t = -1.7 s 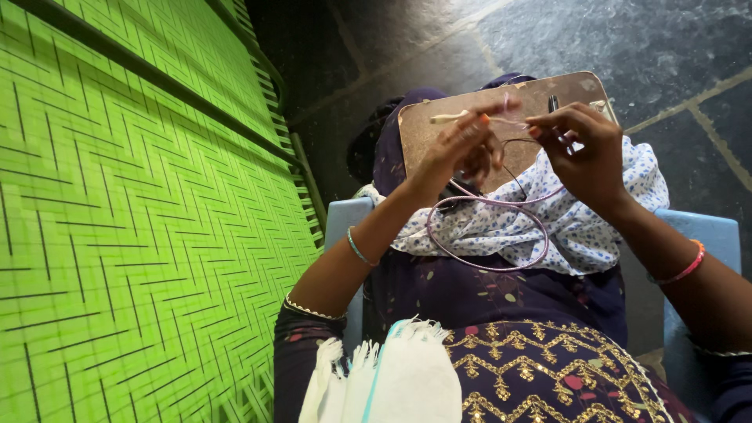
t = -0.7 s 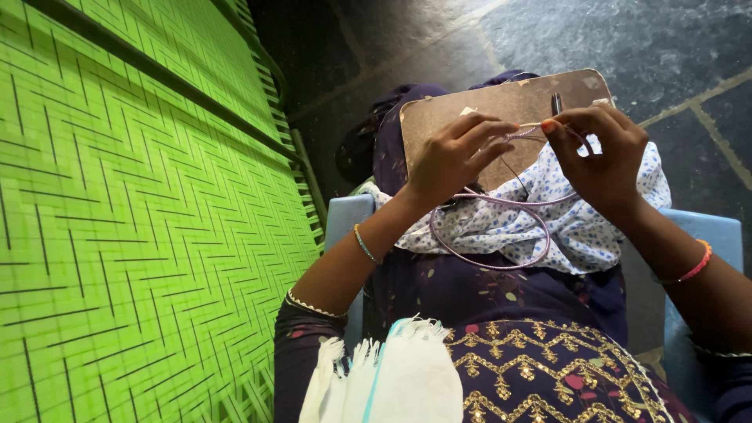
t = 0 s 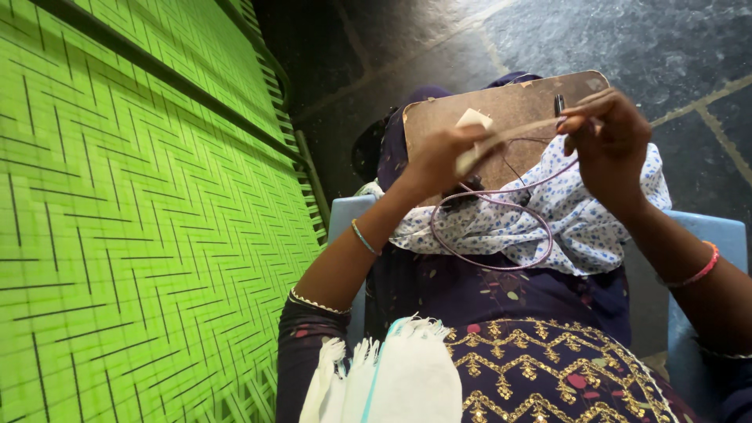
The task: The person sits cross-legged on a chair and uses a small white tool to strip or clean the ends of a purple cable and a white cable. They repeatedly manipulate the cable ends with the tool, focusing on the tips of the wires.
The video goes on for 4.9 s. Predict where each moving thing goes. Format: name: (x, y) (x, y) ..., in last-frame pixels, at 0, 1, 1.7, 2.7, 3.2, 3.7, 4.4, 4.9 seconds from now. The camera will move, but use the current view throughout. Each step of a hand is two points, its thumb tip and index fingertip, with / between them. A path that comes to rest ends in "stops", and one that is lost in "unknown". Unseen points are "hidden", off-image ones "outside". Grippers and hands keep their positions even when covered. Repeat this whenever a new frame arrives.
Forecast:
white charging cable: (526, 128) (507, 178) (523, 139) (520, 151) (489, 144) (509, 137) (513, 151) (506, 182)
purple spiral cable wrap: (510, 204) (510, 208) (512, 210) (508, 209) (509, 209) (523, 216) (523, 215) (511, 210)
left hand: (496, 154)/(504, 145) (505, 187)/(528, 178) (526, 172)/(538, 157) (524, 200)/(531, 142) (508, 155)/(506, 144) (535, 202)/(538, 187) (530, 210)/(528, 200) (498, 142)/(493, 145)
right hand: (565, 120)/(570, 120) (533, 162)/(537, 154) (527, 150)/(538, 144) (557, 131)/(559, 135) (529, 152)/(528, 138) (530, 144)/(533, 135) (558, 131)/(553, 124) (523, 169)/(519, 167)

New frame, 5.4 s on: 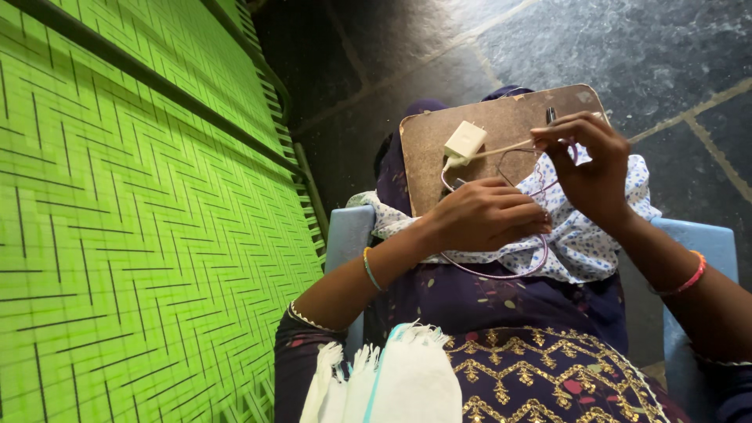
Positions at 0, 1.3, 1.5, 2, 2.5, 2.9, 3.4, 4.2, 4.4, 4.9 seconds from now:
white charging cable: (505, 149) (491, 194) (506, 179) (512, 156) (501, 179) (498, 174) (477, 140) (481, 147) (481, 146) (501, 147)
purple spiral cable wrap: (544, 242) (505, 212) (503, 211) (505, 214) (504, 213) (513, 215) (504, 212) (502, 208) (504, 206) (525, 218)
left hand: (536, 236)/(537, 222) (468, 123)/(471, 140) (485, 157)/(487, 157) (510, 179)/(512, 181) (505, 179)/(525, 180) (519, 203)/(538, 190) (514, 168)/(500, 145) (511, 160)/(508, 123) (508, 153)/(512, 133) (535, 200)/(541, 192)
right hand: (541, 138)/(541, 132) (516, 176)/(520, 167) (533, 154)/(544, 147) (529, 149)/(531, 143) (525, 165)/(532, 162) (538, 148)/(546, 149) (526, 155)/(539, 142) (536, 141)/(551, 135) (533, 146)/(548, 134) (534, 135)/(548, 122)

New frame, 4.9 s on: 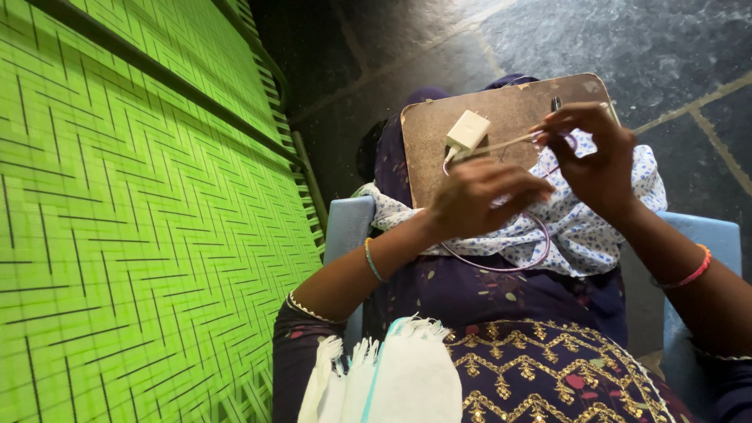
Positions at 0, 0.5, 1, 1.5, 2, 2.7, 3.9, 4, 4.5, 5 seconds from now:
white charging cable: (505, 145) (518, 148) (500, 149) (510, 160) (507, 143) (523, 163) (524, 156) (520, 158) (502, 164) (495, 159)
purple spiral cable wrap: (529, 216) (509, 208) (508, 210) (509, 210) (511, 207) (541, 230) (509, 209) stops
left hand: (539, 199)/(546, 190) (489, 166)/(499, 160) (479, 140)/(496, 148) (504, 188)/(507, 182) (502, 177)/(514, 172) (534, 222)/(542, 219) (515, 187)/(528, 182) (527, 193)/(545, 181) (527, 163)/(529, 127) (531, 172)/(535, 162)
right hand: (539, 133)/(553, 119) (558, 129)/(578, 126) (527, 150)/(533, 146) (555, 134)/(573, 136) (539, 135)/(547, 119) (558, 127)/(580, 119) (557, 129)/(565, 126) (553, 128)/(559, 121) (540, 136)/(546, 131) (536, 139)/(543, 130)

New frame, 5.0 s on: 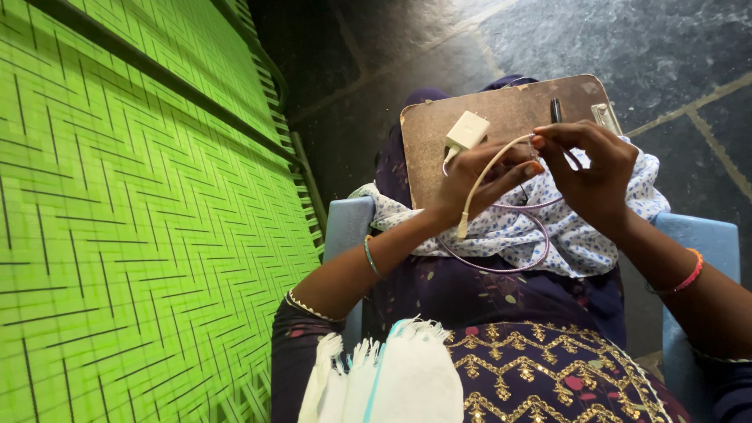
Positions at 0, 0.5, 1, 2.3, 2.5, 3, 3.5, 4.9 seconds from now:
white charging cable: (496, 159) (510, 166) (511, 162) (507, 168) (522, 166) (507, 155) (518, 159) (514, 187)
purple spiral cable wrap: (512, 208) (511, 210) (527, 219) (510, 209) (510, 209) (510, 209) (528, 220) (509, 210)
left hand: (532, 172)/(535, 162) (502, 151)/(497, 158) (533, 202)/(537, 206) (483, 122)/(493, 135) (492, 171)/(507, 166) (471, 118)/(486, 127) (515, 210)/(521, 211) (505, 169)/(513, 159)
right hand: (537, 140)/(544, 130) (519, 164)/(517, 162) (547, 133)/(552, 131) (528, 153)/(528, 155) (553, 137)/(551, 137) (532, 148)/(528, 147) (562, 122)/(565, 118) (537, 161)/(533, 157)

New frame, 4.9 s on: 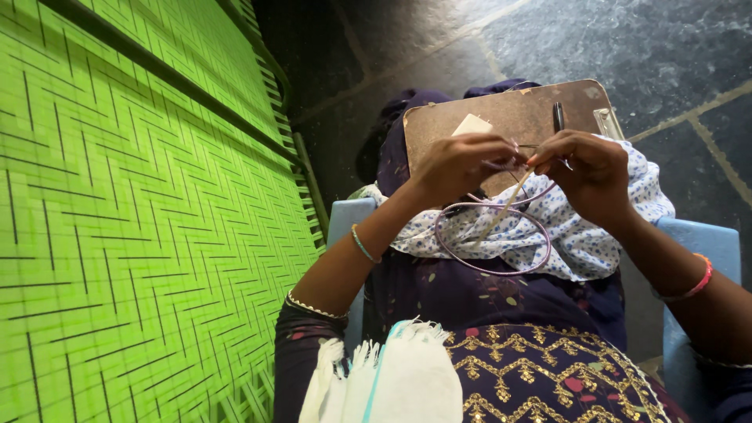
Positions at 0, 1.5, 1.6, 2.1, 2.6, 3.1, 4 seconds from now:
white charging cable: (517, 188) (497, 167) (514, 144) (505, 186) (516, 142) (498, 185) (531, 129)
left hand: (508, 170)/(517, 160) (513, 187)/(525, 193) (477, 126)/(508, 167) (492, 132)/(492, 118) (494, 154)/(512, 160) (504, 168)/(516, 165) (489, 130)/(494, 158)
right hand: (541, 161)/(537, 157) (543, 146)/(542, 135) (531, 154)/(532, 142) (524, 175)/(527, 171) (542, 148)/(535, 142) (533, 161)/(526, 158) (577, 117)/(577, 115)

